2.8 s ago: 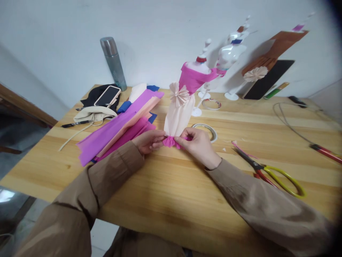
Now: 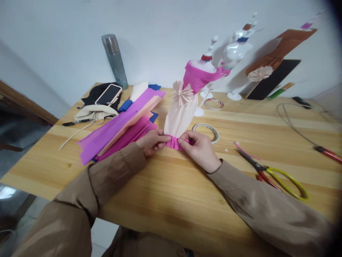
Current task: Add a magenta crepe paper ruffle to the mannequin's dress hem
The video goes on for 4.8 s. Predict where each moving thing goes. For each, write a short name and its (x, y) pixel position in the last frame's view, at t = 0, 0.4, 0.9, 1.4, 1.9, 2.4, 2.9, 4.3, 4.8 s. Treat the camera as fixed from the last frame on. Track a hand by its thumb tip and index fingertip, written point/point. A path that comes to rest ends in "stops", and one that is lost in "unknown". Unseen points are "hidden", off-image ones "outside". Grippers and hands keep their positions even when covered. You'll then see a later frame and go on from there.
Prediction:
right hand: (179, 139)/(181, 144) (176, 140)/(183, 146) (175, 139)/(181, 145) (175, 141)/(179, 146) (175, 141)/(179, 146) (176, 139)/(180, 145) (179, 140)/(179, 143) (184, 137)/(181, 130) (185, 138)/(182, 135)

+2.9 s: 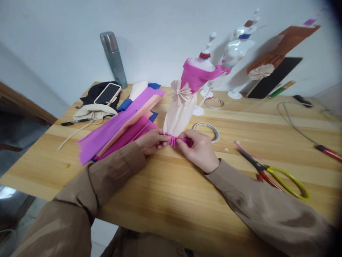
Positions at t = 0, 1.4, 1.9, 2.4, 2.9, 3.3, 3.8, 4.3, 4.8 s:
right hand: (179, 139)/(179, 142) (184, 136)/(181, 129) (185, 137)/(182, 135) (182, 138)/(181, 137) (183, 135)/(182, 134) (182, 134)/(183, 136) (182, 134)/(183, 136) (183, 132)/(183, 134) (186, 132)/(182, 129)

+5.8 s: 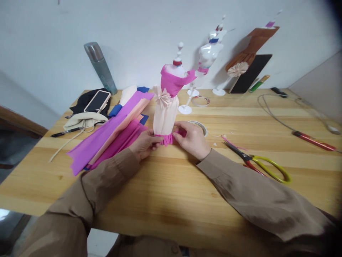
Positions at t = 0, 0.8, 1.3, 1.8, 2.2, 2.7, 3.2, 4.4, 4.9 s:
left hand: (167, 139)/(165, 136) (165, 138)/(164, 137) (157, 126)/(148, 113) (214, 34)/(179, 59) (179, 44)/(172, 62) (178, 49)/(176, 59) (163, 106)/(164, 121) (162, 139)/(156, 144) (162, 140)/(157, 145)
right hand: (175, 133)/(171, 126) (176, 132)/(171, 126) (176, 132)/(170, 127) (176, 132)/(170, 129) (175, 132)/(169, 129) (173, 139)/(166, 136) (172, 139)/(165, 136) stops

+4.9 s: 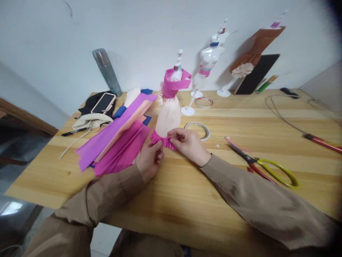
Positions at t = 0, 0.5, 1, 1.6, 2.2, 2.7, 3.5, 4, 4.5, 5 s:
left hand: (163, 141)/(159, 145) (163, 141)/(160, 144) (163, 141)/(160, 144) (163, 141)/(160, 144) (156, 136)/(156, 144) (157, 140)/(154, 144) (162, 144)/(157, 142) (162, 140)/(157, 140) stops
right hand: (171, 139)/(167, 137) (173, 138)/(168, 135) (175, 139)/(170, 135) (175, 139)/(169, 136) (172, 141)/(169, 142) (168, 141)/(169, 143) (170, 141)/(168, 142) stops

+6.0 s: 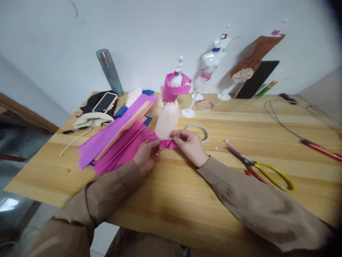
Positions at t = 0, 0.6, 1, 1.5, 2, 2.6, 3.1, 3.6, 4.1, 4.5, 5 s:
left hand: (162, 139)/(159, 141) (161, 139)/(159, 141) (161, 139)/(159, 141) (161, 140)/(159, 141) (161, 139)/(159, 141) (159, 139)/(158, 141) (159, 139)/(158, 141) (160, 139)/(159, 141) (167, 145)/(162, 142) (164, 143)/(160, 142) (164, 142)/(161, 142)
right hand: (174, 138)/(170, 136) (172, 143)/(171, 143) (172, 140)/(169, 135) (173, 140)/(171, 134) (170, 141)/(171, 140) (170, 140)/(175, 142) (171, 138)/(173, 141) (172, 140)/(169, 136) (171, 140)/(171, 140) (173, 138)/(170, 133) (175, 138)/(172, 133)

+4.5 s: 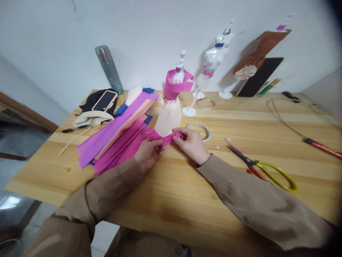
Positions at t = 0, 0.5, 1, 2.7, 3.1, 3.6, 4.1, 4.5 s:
left hand: (165, 141)/(161, 141) (164, 141)/(161, 140) (163, 140)/(162, 138) (161, 132)/(159, 136) (162, 138)/(158, 138) (161, 135)/(159, 137) stops
right hand: (174, 136)/(170, 132) (176, 137)/(172, 132) (176, 137)/(176, 130) (159, 92)/(179, 51) (160, 90)/(187, 44) (182, 122)/(188, 112) (170, 142)/(174, 142) (168, 146)/(171, 149)

